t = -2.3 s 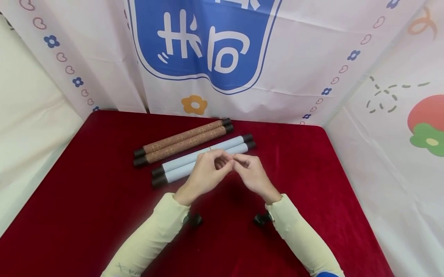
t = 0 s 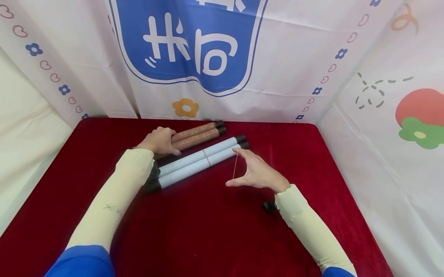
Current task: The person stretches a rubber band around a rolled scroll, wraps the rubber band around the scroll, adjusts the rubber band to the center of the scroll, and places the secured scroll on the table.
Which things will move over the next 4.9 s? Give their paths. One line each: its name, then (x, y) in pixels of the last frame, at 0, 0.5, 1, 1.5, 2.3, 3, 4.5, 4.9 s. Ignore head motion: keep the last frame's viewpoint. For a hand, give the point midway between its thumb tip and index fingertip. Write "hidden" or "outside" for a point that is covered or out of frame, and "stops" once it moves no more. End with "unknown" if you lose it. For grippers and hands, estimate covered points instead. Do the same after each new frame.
brown patterned scroll: (176, 144) (167, 141) (167, 157) (176, 173) (179, 184) (187, 185) (189, 189) (188, 175)
thin tan rubber band: (235, 166) (238, 161) (238, 160) (233, 159) (225, 170) (224, 171) hidden (229, 172)
left hand: (173, 145) (164, 143) (163, 160) (169, 177) (173, 185) (180, 190) (226, 178) (218, 163)
right hand: (224, 166) (227, 161) (225, 155) (220, 157) (219, 168) (220, 173) (217, 168) (231, 187)

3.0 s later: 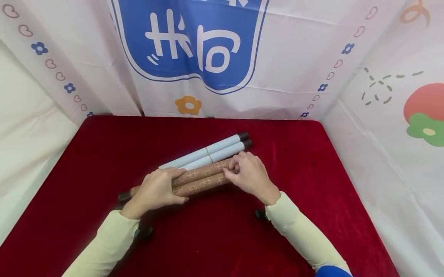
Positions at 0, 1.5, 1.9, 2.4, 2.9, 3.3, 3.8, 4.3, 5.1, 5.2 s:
brown patterned scroll: (189, 183) (191, 187) (191, 173) (187, 159) (183, 169) (179, 170) (186, 186) (185, 192) (187, 187) (188, 186)
thin tan rubber band: (226, 169) hidden (230, 170) (219, 168) (214, 163) (233, 153) (222, 176) (225, 163) (222, 164) (222, 164)
left hand: (183, 187) (229, 176) (221, 161) (203, 146) (209, 142) (199, 140) (210, 161) (219, 158) (223, 169) (223, 169)
right hand: (223, 171) (219, 166) (232, 185) (224, 199) (202, 195) (249, 172) (234, 180) (230, 149) (232, 146) (233, 145)

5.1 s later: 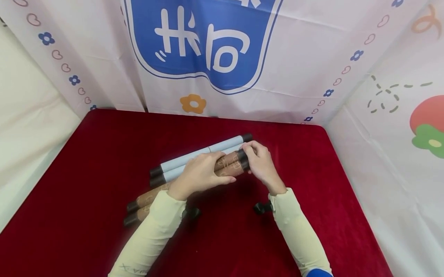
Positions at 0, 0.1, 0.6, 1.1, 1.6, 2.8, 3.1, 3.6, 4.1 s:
brown patterned scroll: (189, 186) (190, 185) (197, 180) (199, 179) (201, 178) (202, 177) (207, 173) (209, 173) (212, 170)
right hand: (235, 147) (236, 146) (242, 143) (244, 142) (246, 141) (247, 141) (251, 139) (253, 139) (257, 137)

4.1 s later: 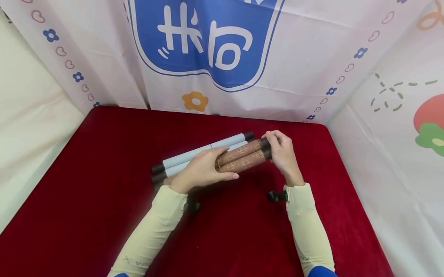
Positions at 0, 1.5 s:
brown patterned scroll: (214, 167) (207, 179)
thin tan rubber band: (219, 164) (209, 177)
left hand: (227, 164) (202, 187)
right hand: (259, 135) (250, 158)

